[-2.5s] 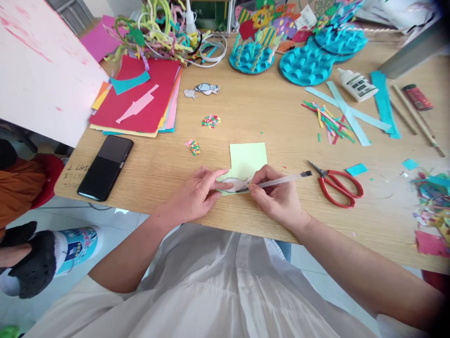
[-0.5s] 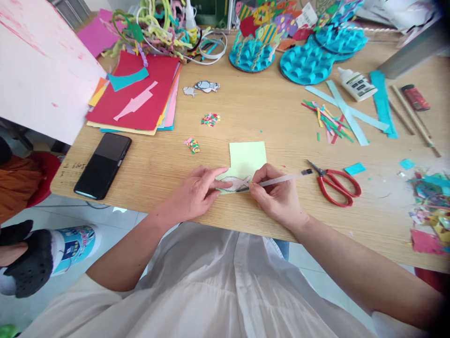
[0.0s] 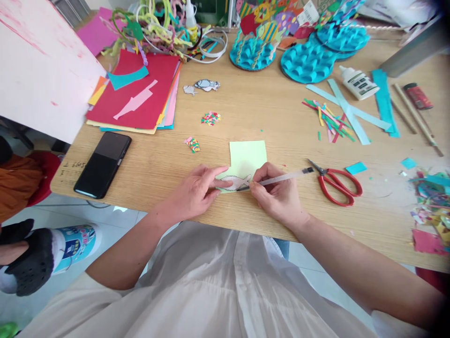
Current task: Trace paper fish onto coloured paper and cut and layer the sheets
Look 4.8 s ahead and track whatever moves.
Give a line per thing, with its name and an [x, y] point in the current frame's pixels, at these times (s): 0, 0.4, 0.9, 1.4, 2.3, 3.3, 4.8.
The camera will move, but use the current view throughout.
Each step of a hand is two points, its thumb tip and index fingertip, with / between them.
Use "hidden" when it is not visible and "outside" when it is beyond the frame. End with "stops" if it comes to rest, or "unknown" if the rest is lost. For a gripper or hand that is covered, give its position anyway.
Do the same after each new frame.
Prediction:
pen: [275, 180] [275, 180] [276, 180] [277, 179] [278, 179] [267, 185] [261, 128]
right hand: [247, 186]/[257, 188] [249, 187]/[258, 188] [249, 185]/[258, 187] [251, 186]/[258, 187] [251, 185]/[260, 186] [254, 177]/[243, 172] [263, 178]/[252, 167]

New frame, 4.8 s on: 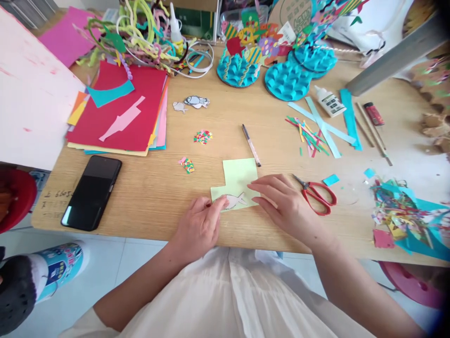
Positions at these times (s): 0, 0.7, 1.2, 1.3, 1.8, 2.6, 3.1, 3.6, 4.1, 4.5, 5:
pen: [251, 145] [251, 145] [251, 145] [251, 145] [251, 145] [282, 152] [258, 174] [253, 168] [257, 171] [261, 175] [265, 182]
white paper fish template: [232, 201] [232, 203] [274, 170] [274, 170] [277, 162] stops
left hand: [215, 216]/[229, 198] [216, 218]/[227, 200] [208, 208]/[208, 190] [209, 207]/[208, 189] [208, 204]/[208, 188] [222, 196]/[229, 181] [260, 166]/[252, 175] [252, 162]/[250, 167] [257, 167]/[253, 170] [260, 171]/[256, 173] [259, 174]/[256, 176]
right hand: [257, 200]/[247, 190] [246, 204]/[245, 207] [289, 176]/[289, 176] [288, 176]/[287, 177] [289, 155]/[287, 156] [284, 151]/[287, 163] [258, 178]/[263, 186] [260, 174]/[257, 186] [258, 179]/[256, 186] [259, 181]/[261, 191] [261, 187]/[253, 191]

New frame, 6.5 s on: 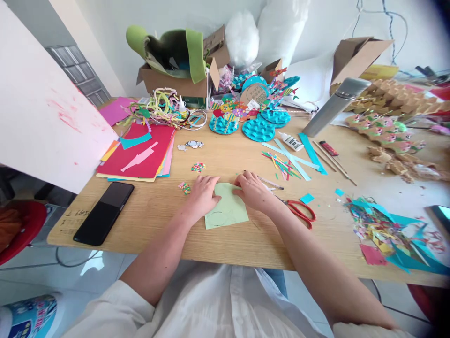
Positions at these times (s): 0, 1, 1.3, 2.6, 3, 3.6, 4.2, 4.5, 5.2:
light green paper sheet: [226, 206] [236, 193] [233, 186] [225, 171] [226, 172] [229, 173] [231, 173] stops
red-handled scissors: [295, 208] [291, 209] [297, 213] [246, 224] stops
left hand: [217, 196]/[222, 179] [226, 187]/[222, 181] [223, 183]/[220, 175] [220, 174]/[216, 165] [221, 175]/[219, 171] [222, 176]/[219, 175] [225, 177]/[220, 175] stops
right hand: [236, 190]/[236, 188] [311, 219]/[299, 214] [310, 224]/[299, 219] [234, 224]/[240, 232] [237, 221]/[241, 231] stops

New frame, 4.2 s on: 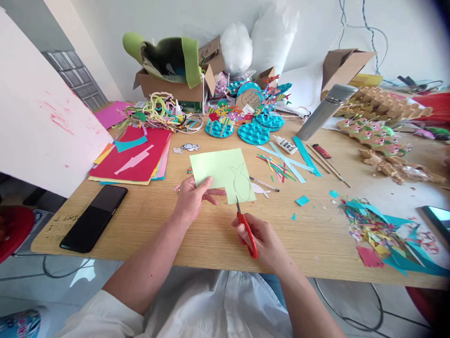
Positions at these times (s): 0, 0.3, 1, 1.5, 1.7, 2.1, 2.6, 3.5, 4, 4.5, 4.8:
light green paper sheet: [224, 173] [224, 173] [226, 175] [227, 177] [228, 177] [230, 179] [232, 180] [234, 183] stops
red-handled scissors: [243, 225] [244, 226] [244, 225] [244, 224] [245, 223] [245, 223] [245, 223] [246, 222] [249, 225] [257, 231] [253, 229]
left hand: [219, 178]/[215, 177] [218, 179]/[215, 178] [221, 180]/[217, 179] [222, 182]/[218, 179] [223, 183]/[220, 178] [225, 184]/[222, 182] [227, 186]/[224, 183] [229, 188]/[227, 184] [228, 188]/[227, 186] [227, 187]/[225, 183] [229, 189]/[227, 186]
right hand: [233, 223]/[238, 235] [233, 223]/[237, 235] [235, 222]/[238, 235] [233, 222]/[238, 236] [234, 220]/[239, 235] [234, 219]/[241, 235] [233, 218]/[242, 235] [234, 215]/[241, 236] [237, 217]/[242, 240] [244, 223]/[245, 243] [240, 222]/[240, 244]

